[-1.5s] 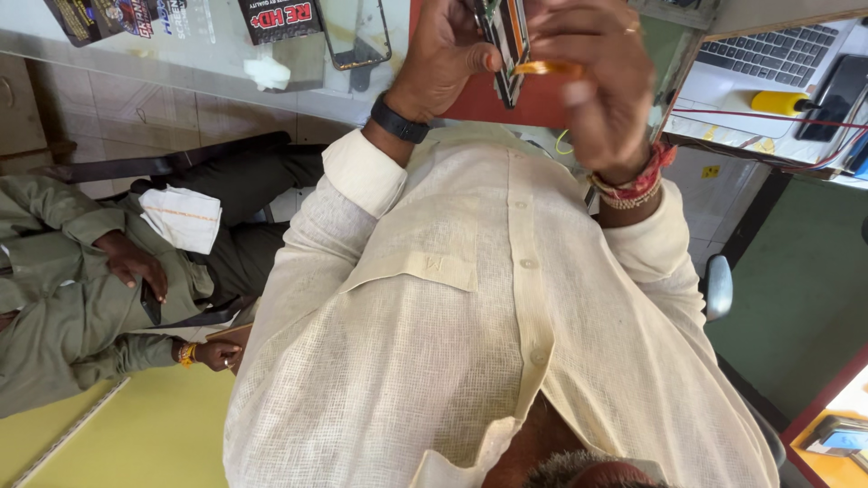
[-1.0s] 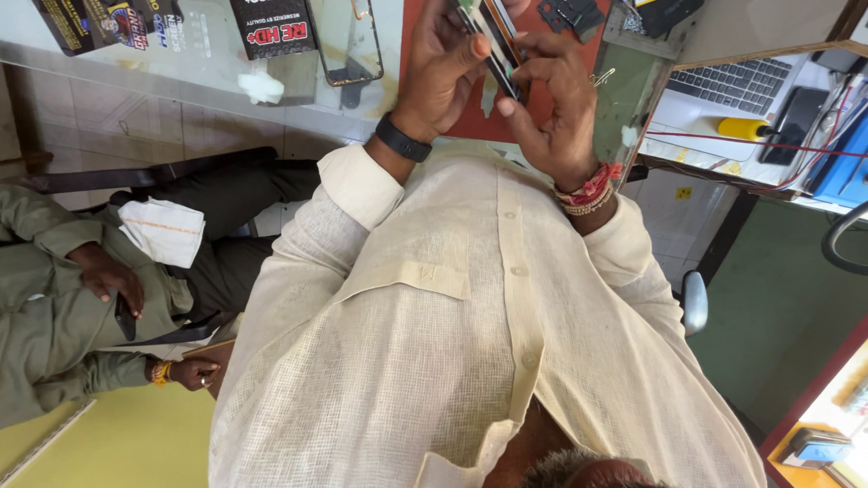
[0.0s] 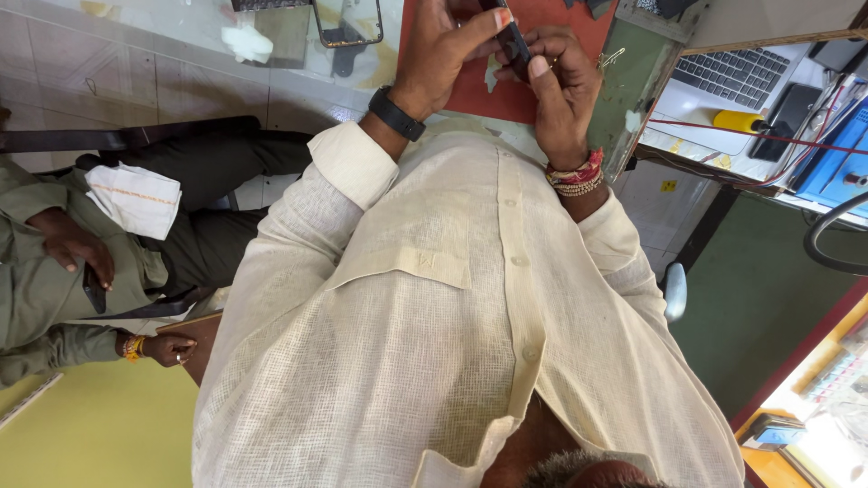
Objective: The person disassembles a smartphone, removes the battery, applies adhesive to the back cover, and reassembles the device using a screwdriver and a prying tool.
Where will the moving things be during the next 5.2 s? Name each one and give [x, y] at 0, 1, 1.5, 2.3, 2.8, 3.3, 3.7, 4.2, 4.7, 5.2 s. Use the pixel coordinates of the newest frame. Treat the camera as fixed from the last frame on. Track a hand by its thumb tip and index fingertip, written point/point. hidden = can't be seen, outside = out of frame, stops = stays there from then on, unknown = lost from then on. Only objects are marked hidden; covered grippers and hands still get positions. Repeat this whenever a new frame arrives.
opened smartphone chassis: [509, 34] [505, 26] [504, 27] [501, 37] [500, 36] outside outside [461, 4] [465, 8] [465, 12]
green-backed display panel with orange flex cable: hidden hidden hidden hidden hidden [439, 2] [446, 6] [449, 14] [452, 18] [453, 22]
left hand: [495, 18]/[490, 2] [495, 41]/outside [501, 42]/outside [497, 38]/[496, 2] [497, 40]/outside [463, 27]/outside [464, 39]/outside [468, 46]/outside [471, 52]/outside [475, 53]/outside
right hand: [538, 59]/[526, 52] [530, 59]/[521, 48] [527, 56]/[519, 48] [510, 82]/[510, 53] [513, 83]/[511, 53] [634, 15]/[656, 9] [654, 11]/outside [660, 24]/[679, 12] [659, 23]/[683, 15] [686, 8]/[698, 1]

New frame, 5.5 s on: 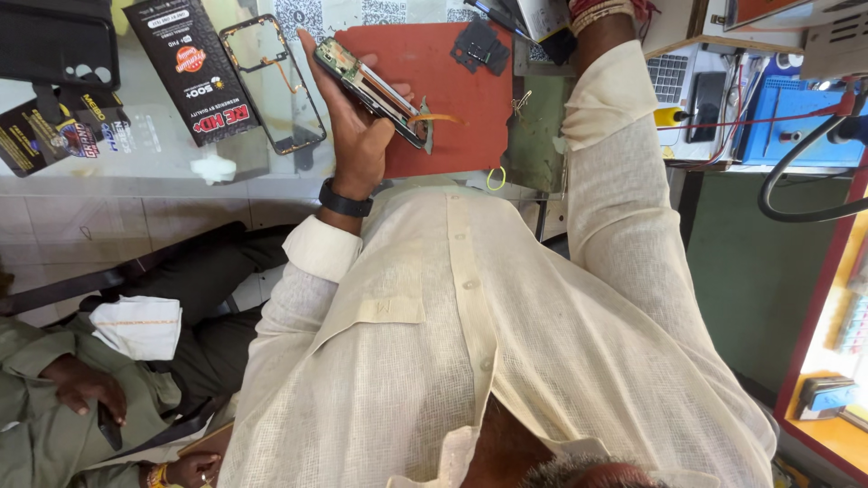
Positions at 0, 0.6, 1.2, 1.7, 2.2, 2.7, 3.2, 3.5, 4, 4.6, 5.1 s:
black Z+ card: hidden hidden [436, 141] [434, 175] [433, 165] [441, 171] [434, 165] [429, 160] [428, 162] [438, 153] [453, 153]
left hand: [392, 115]/[305, 43] [380, 114]/[291, 53] [365, 99]/[346, 62] [364, 80]/[359, 99] [364, 80]/[361, 101] [352, 82]/[347, 102] [351, 78]/[346, 103] [351, 84]/[346, 102] [350, 86]/[344, 97] [348, 88]/[337, 86] [361, 91]/[333, 60]
right hand: [572, 15]/[580, 8] [592, 27]/[604, 20] [462, 190]/[459, 167] [416, 137]/[427, 141] [425, 135]/[428, 131] [420, 136]/[429, 135] [414, 131]/[420, 131] [417, 130]/[423, 129] [415, 132]/[416, 124] [419, 124]/[427, 126] [413, 136]/[423, 135]

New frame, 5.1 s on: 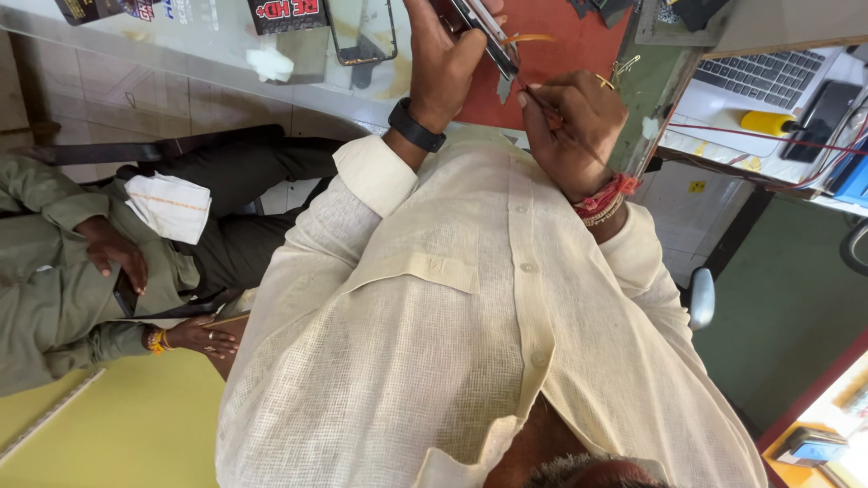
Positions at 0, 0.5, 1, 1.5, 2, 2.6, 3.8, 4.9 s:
opened smartphone chassis: [486, 30] [497, 24] [484, 15] [479, 10] [481, 15] [478, 52] [524, 49] [574, 42]
green-backed display panel with orange flex cable: hidden hidden hidden hidden hidden [471, 57] [482, 54] [453, 39]
black Z+ card: [563, 125] [552, 81] [514, 76] [478, 98] [495, 75] [634, 40] [601, 37] [601, 37]
left hand: [476, 27]/outside [502, 46]/outside [532, 58]/outside [533, 51]/outside [537, 66]/outside [464, 47]/outside [484, 74]/outside [391, 20]/outside
right hand: [524, 93]/[538, 96] [520, 66]/[531, 60] [505, 43]/[515, 38] [511, 65]/[517, 50] [508, 47]/[510, 33] [620, 78]/[654, 48] [517, 110]/[596, 30] [567, 91]/[633, 33]

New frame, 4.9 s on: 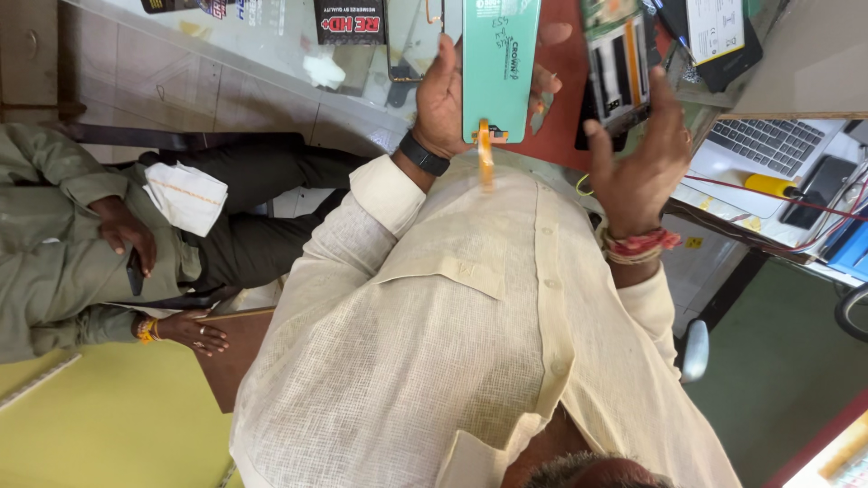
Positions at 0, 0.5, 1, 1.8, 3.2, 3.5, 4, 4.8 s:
opened smartphone chassis: [617, 65] [570, 61] [557, 111] stops
green-backed display panel with orange flex cable: [498, 61] [495, 48] [513, 46] [524, 80] [545, 79] [547, 81] [550, 69] [558, 64]
left hand: [444, 39]/[528, 12] [442, 41]/[528, 4] [484, 41]/[530, 14] [495, 41]/[516, 36] [514, 34]/[533, 52] [519, 38]/[532, 57] [518, 32]/[529, 46] [522, 27]/[534, 47]
right hand: [594, 122]/[660, 75] [552, 127]/[597, 78] [535, 121]/[591, 81] [574, 82]/[564, 79] [590, 102]/[576, 112] [587, 100]/[577, 110] [610, 92]/[580, 104] [572, 103]/[564, 98]

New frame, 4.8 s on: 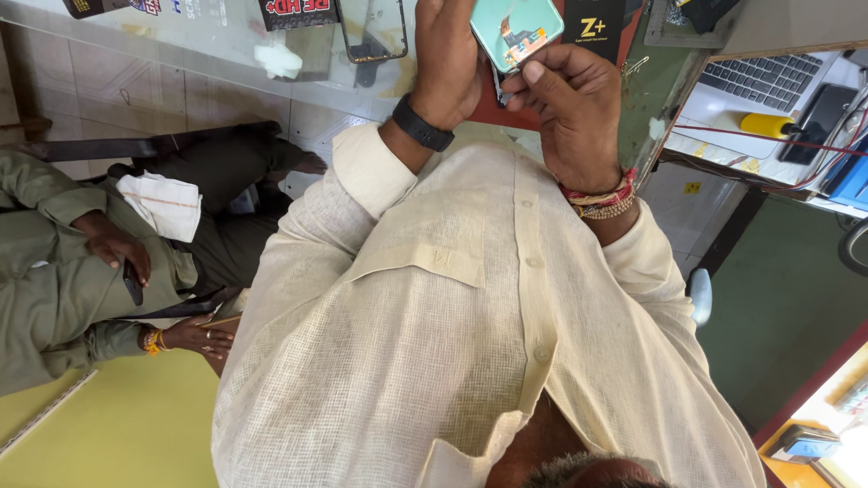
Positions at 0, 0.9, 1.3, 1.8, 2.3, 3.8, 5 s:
green-backed display panel with orange flex cable: [515, 22] [512, 12] [516, 5] outside outside [671, 235] [715, 64]
left hand: outside/[489, 4] [487, 6]/outside [490, 3]/outside [516, 25]/[522, 12] [499, 26]/[497, 6] [542, 153]/[561, 132] [463, 94]/[439, 94]
right hand: [534, 66]/[525, 61] [591, 59]/[575, 67] [554, 67]/[552, 58] [564, 61]/[558, 66] [555, 59]/[549, 61] [665, 220]/[667, 216] [712, 85]/[685, 72]

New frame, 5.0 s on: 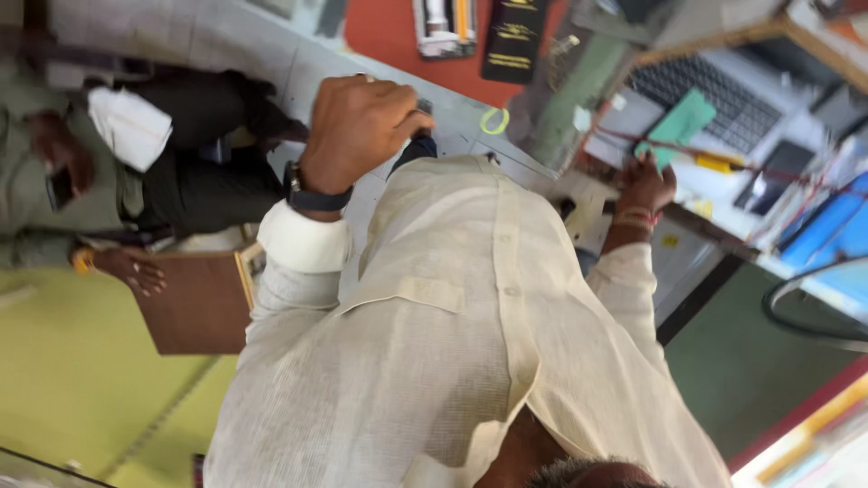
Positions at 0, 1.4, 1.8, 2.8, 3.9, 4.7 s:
opened smartphone chassis: [443, 24] [511, 78] [502, 87] [503, 54] [491, 83] [488, 96]
green-backed display panel with orange flex cable: [675, 129] [677, 151] stops
black Z+ card: [515, 34] [582, 86] [661, 104] [698, 68] stops
left hand: [429, 120]/[406, 115] [494, 45]/[514, 3] [486, 40]/outside outside [472, 45]/[478, 23] [479, 50]/[487, 44]
right hand: [669, 148]/[649, 130] [532, 137]/[599, 120] [652, 123]/[660, 136] [511, 96]/[520, 85] [611, 20]/[621, 17] [478, 53]/[489, 43]

